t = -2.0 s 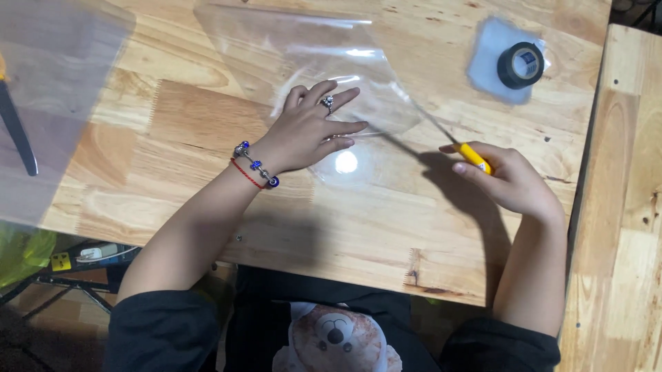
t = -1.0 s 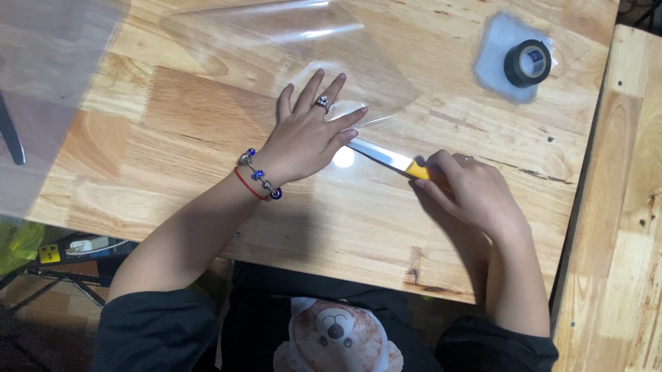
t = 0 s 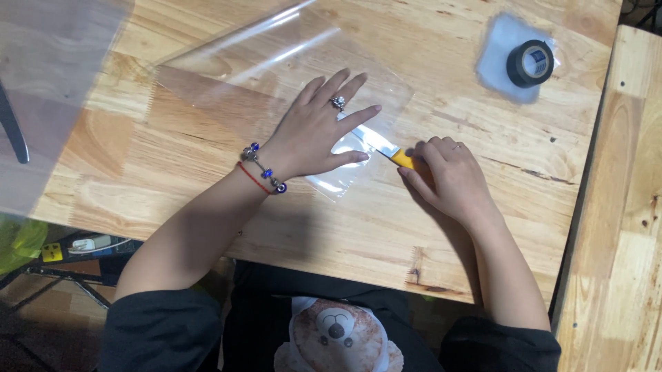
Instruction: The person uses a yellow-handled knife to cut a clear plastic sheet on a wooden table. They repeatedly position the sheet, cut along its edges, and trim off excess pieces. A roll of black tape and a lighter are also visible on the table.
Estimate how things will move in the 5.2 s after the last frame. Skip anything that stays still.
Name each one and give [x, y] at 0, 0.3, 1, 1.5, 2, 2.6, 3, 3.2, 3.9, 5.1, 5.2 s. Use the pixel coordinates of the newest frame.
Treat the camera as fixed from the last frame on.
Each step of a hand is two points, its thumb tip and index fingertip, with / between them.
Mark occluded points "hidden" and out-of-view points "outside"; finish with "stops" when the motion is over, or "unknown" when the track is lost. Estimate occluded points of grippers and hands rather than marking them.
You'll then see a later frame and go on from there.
yellow-handled knife: [394, 154] [408, 140] [411, 136] [409, 136] [414, 129] [418, 128] [421, 126] [423, 126] [433, 124] [454, 111] [455, 111]
left hand: [366, 156]/[376, 111] [366, 160]/[374, 113] [373, 156]/[384, 110] [390, 145]/[407, 96] [391, 144]/[407, 95] [391, 145]/[407, 96] [391, 144]/[408, 96] [391, 145]/[408, 96] [391, 145]/[408, 95] [368, 98]/[377, 71] [341, 86]/[343, 56]
right hand: [405, 170]/[416, 156] [415, 159]/[431, 149] [419, 155]/[433, 146] [419, 149]/[419, 128] [418, 136]/[413, 126] [424, 136]/[416, 126] [427, 136]/[420, 124] [430, 136]/[423, 125] [439, 134]/[433, 123] [457, 127]/[457, 108] [458, 126]/[457, 107]

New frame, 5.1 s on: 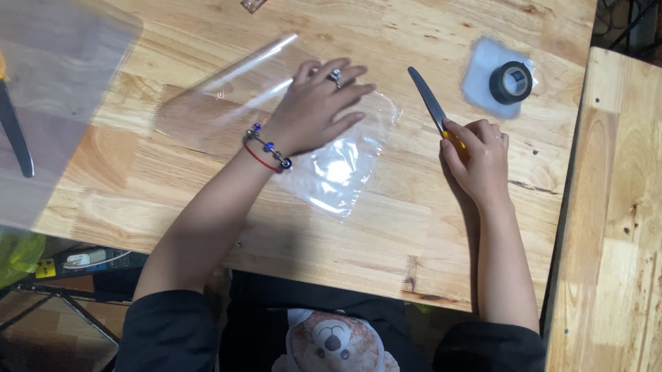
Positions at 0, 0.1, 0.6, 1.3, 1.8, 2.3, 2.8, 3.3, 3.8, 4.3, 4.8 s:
yellow-handled knife: [443, 127] [443, 127] [444, 128] [456, 125] [456, 124] [456, 122] [452, 123] [414, 145] [465, 122] [485, 150] [449, 152]
clear plastic sheet: [284, 124] [286, 124] [301, 133] [320, 96] [332, 107] [332, 108] [329, 113] [307, 126] [299, 124] [303, 120] [298, 125]
left hand: [362, 116]/[369, 91] [336, 104]/[338, 77] [307, 99]/[281, 91] [291, 54]/[281, 45] [315, 78]/[334, 44] [266, 75]/[295, 5] [283, 80]/[319, 58] [307, 121]/[269, 102] [363, 157]/[371, 119] [359, 133]/[380, 117] [362, 148]/[378, 133]
right hand: [446, 142]/[445, 125] [447, 141]/[445, 124] [447, 142]/[446, 123] [456, 139]/[458, 120] [457, 136]/[460, 119] [458, 138]/[461, 117] [451, 143]/[449, 122] [422, 161]/[411, 148] [472, 139]/[468, 118] [496, 163]/[485, 148] [464, 165]/[450, 152]

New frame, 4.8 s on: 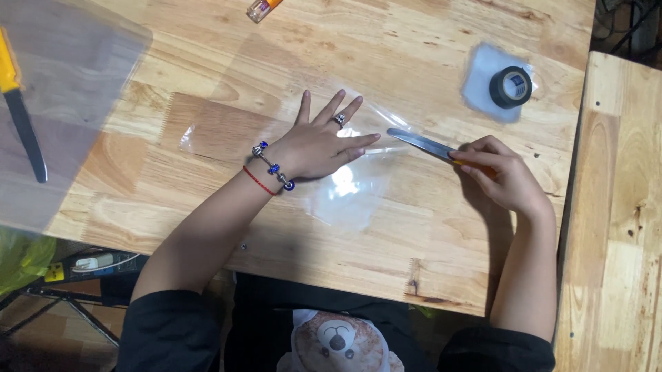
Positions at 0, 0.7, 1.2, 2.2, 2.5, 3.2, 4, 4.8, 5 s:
yellow-handled knife: [451, 155] [413, 149] [423, 148] [478, 144] [466, 155] [424, 154] [420, 145] [425, 139] [437, 135]
clear plastic sheet: [302, 129] [290, 147] [291, 149] [290, 150] [290, 150] [297, 159] [322, 160] stops
left hand: [365, 151]/[380, 136] [383, 182]/[397, 137] [384, 179]/[397, 134] [378, 159]/[395, 131] [379, 158]/[396, 130] [367, 162]/[371, 114] [378, 156]/[375, 104] stops
right hand: [466, 167]/[452, 155] [415, 160]/[414, 152] [425, 156]/[424, 147] [487, 154]/[483, 143] [477, 166]/[470, 154] [425, 167]/[428, 146] [438, 164]/[448, 151] [443, 152]/[451, 144] [455, 150]/[464, 143]

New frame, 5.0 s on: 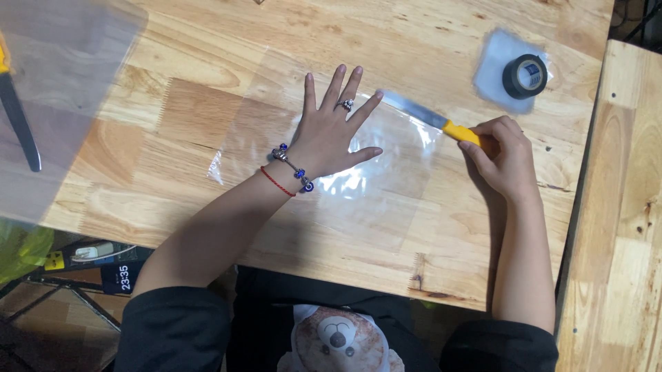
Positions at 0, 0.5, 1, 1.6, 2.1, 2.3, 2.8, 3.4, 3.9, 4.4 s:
yellow-handled knife: [446, 126] [470, 116] [485, 123] [498, 140] [465, 151] [494, 136] [494, 165] [398, 141] [393, 115] [379, 100]
left hand: [382, 151]/[383, 93] [375, 147]/[372, 88] [366, 136]/[386, 115] [356, 118]/[387, 98] [369, 146]/[387, 110] [371, 146]/[385, 135] [371, 131]/[386, 130] [370, 112]/[383, 78] [357, 110]/[351, 73] [344, 114]/[319, 58]
right hand: [464, 142]/[473, 134] [486, 133]/[492, 126] [504, 140]/[509, 130] [522, 156]/[528, 143] [494, 160]/[498, 144] [516, 153]/[520, 139] [521, 174]/[515, 161] [422, 161]/[427, 141] [411, 139]/[424, 124] [397, 121]/[408, 106]

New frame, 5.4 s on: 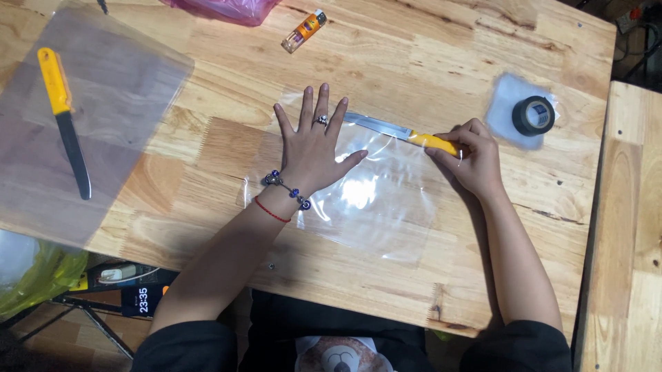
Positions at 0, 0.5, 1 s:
yellow-handled knife: [411, 135] [391, 137] [392, 128]
right hand: [429, 153]/[438, 136] [410, 153]/[416, 137] [412, 142]/[418, 126]

